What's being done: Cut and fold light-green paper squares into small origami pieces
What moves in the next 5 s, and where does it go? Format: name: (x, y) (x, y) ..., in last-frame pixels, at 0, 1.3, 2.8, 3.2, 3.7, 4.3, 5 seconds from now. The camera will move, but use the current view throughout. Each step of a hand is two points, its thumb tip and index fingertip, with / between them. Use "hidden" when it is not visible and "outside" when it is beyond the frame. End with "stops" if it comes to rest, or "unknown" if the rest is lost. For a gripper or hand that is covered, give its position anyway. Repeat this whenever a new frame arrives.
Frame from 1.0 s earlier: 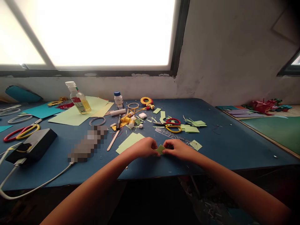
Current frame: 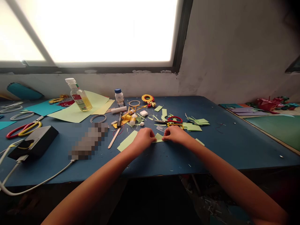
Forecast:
small folded light-green paper piece: (159, 137) (160, 139) (161, 138) (158, 138) (156, 132) stops
left hand: (155, 140)/(154, 139) (153, 152)/(158, 145) (158, 153)/(163, 141) (157, 144)/(159, 136) (157, 134)/(159, 127) (155, 129)/(156, 129) (155, 134)/(157, 130)
right hand: (163, 139)/(165, 139) (166, 139)/(163, 139) (161, 149)/(165, 143) (161, 143)/(164, 142) (161, 133)/(163, 137) (162, 130)/(163, 135) (165, 132)/(163, 132)

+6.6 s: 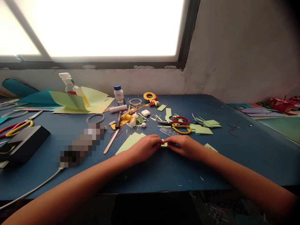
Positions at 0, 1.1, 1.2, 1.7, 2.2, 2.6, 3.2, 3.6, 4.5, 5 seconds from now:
small folded light-green paper piece: (165, 144) (166, 145) (166, 144) (167, 134) (169, 138) (169, 134) (171, 134) (168, 136) stops
left hand: (160, 145)/(163, 147) (164, 147)/(162, 143) (164, 147)/(162, 145) (166, 140)/(164, 133) (171, 142)/(170, 135) (170, 141)/(167, 136) (169, 140)/(169, 137) (168, 139)/(168, 139) (169, 138)/(170, 137) (168, 142)/(168, 141)
right hand: (169, 146)/(163, 144) (167, 150)/(166, 145) (168, 148)/(168, 148) (170, 136)/(168, 132) (169, 139)/(168, 138) (170, 134)/(168, 133) (169, 137)/(167, 138) (168, 136)/(167, 135) (168, 137)/(166, 135) (166, 140)/(165, 138)

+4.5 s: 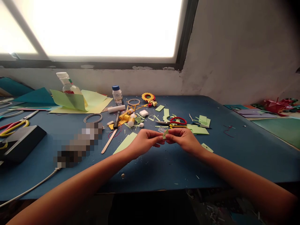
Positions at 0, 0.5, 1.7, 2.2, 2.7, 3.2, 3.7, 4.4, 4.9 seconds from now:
small folded light-green paper piece: (165, 134) (164, 136) (152, 141) stops
light-green paper square: hidden hidden (141, 143) (137, 139) (149, 129) (152, 126) (157, 128) stops
left hand: (166, 138)/(167, 137) (166, 142)/(165, 141) (138, 146)/(141, 134) (147, 130)/(145, 131) (157, 137)/(154, 122) (155, 129)/(152, 117) (157, 130)/(155, 125) (156, 128)/(157, 129) (156, 129)/(156, 128)
right hand: (165, 137)/(164, 135) (164, 140)/(162, 138) (152, 132)/(151, 133) (150, 141)/(146, 139) (156, 132)/(154, 133) (160, 129)/(163, 128) (161, 128)/(163, 130) (161, 128)/(165, 133) (161, 128)/(160, 129)

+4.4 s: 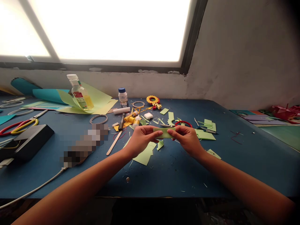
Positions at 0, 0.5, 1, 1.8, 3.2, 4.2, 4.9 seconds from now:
light-green paper square: (165, 133) (165, 133) (161, 143) (159, 131) (163, 144) (163, 140) (163, 131)
left hand: (164, 132)/(164, 132) (164, 133)/(163, 132) (164, 150)/(163, 149) (163, 139)/(159, 126) (166, 136)/(166, 140) (164, 136)/(163, 137) (159, 126)/(162, 134)
right hand: (168, 131)/(171, 137) (168, 131)/(167, 132) (165, 139)/(164, 141) (177, 123)/(177, 119) (168, 138)/(169, 145) (170, 137)/(165, 131) (170, 138)/(166, 135)

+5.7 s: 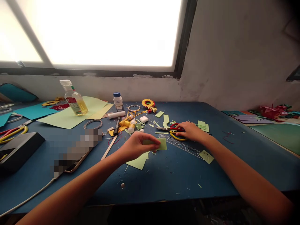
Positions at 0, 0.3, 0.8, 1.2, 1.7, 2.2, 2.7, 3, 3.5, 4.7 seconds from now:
light-green paper square: (158, 144) (153, 143) (142, 134) (135, 127) (137, 127) (138, 129) (138, 129) (138, 129) (138, 129) (142, 133)
scissors with red and yellow handles: (174, 131) (174, 126) (170, 129) (164, 143) (161, 147) stops
left hand: (160, 148)/(160, 147) (154, 146)/(158, 147) (148, 133)/(151, 131) (146, 131)/(145, 126) (147, 130)/(138, 125) (149, 132)/(138, 127) (148, 131)/(137, 127) (149, 131)/(138, 127) (149, 132)/(136, 127) (152, 137)/(142, 127)
right hand: (176, 134)/(177, 131) (175, 128)/(175, 126) (171, 134)/(165, 132) (170, 151)/(166, 151) (166, 160)/(164, 157) (166, 159)/(164, 157) (156, 156)/(164, 160) (155, 153)/(162, 160) (166, 158)/(165, 159) (168, 157)/(165, 160)

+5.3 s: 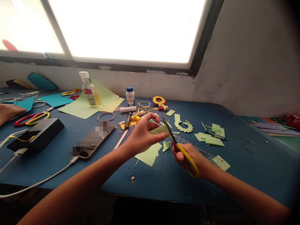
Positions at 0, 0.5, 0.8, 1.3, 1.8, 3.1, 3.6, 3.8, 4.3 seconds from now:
light-green paper square: (160, 130) (161, 132) (166, 142) (173, 138) (172, 142) (174, 169) (176, 168) (179, 169) (178, 170)
scissors with red and yellow handles: (178, 146) (187, 131) (194, 131) stops
left hand: (170, 136)/(159, 125) (167, 127)/(165, 122) (169, 128)/(166, 130) (176, 141)/(170, 132) (171, 135)/(168, 137) (166, 164)/(162, 167) (166, 166)/(166, 167) (170, 169)/(169, 172) (167, 172)/(162, 174)
right hand: (181, 154)/(177, 159) (187, 132)/(191, 131) (173, 139)/(171, 140) (169, 146)/(182, 152) (174, 139)/(171, 138) (180, 165)/(178, 173) (192, 171)/(187, 176) (186, 164)/(178, 160) (183, 164)/(176, 162)

